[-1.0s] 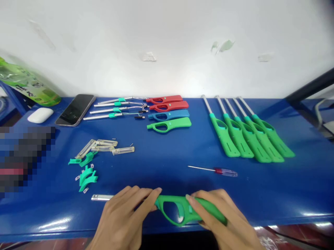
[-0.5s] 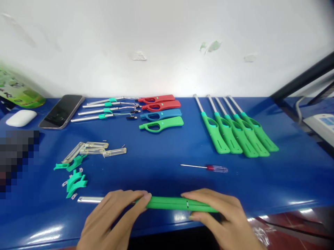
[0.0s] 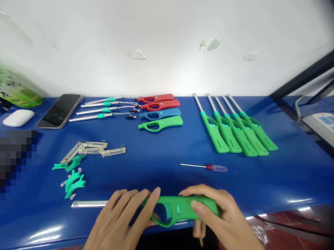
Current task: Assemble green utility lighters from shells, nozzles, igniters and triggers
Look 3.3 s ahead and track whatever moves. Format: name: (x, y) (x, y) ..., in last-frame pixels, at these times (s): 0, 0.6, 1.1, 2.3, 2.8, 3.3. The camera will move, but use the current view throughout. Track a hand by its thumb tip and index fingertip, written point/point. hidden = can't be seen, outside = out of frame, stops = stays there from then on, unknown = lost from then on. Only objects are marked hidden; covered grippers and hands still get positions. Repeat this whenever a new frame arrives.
green utility lighter with metal nozzle: (159, 208) (157, 204) (159, 198) stops
left hand: (144, 212)/(158, 194) (142, 203)/(158, 196) (143, 205)/(159, 194) (119, 143)/(120, 147) (118, 141)/(121, 147) unknown
right hand: (189, 204)/(177, 192) (185, 209)/(179, 198) (186, 201)/(176, 188) (186, 203)/(181, 183) (206, 202)/(190, 196) (218, 185)/(208, 170)

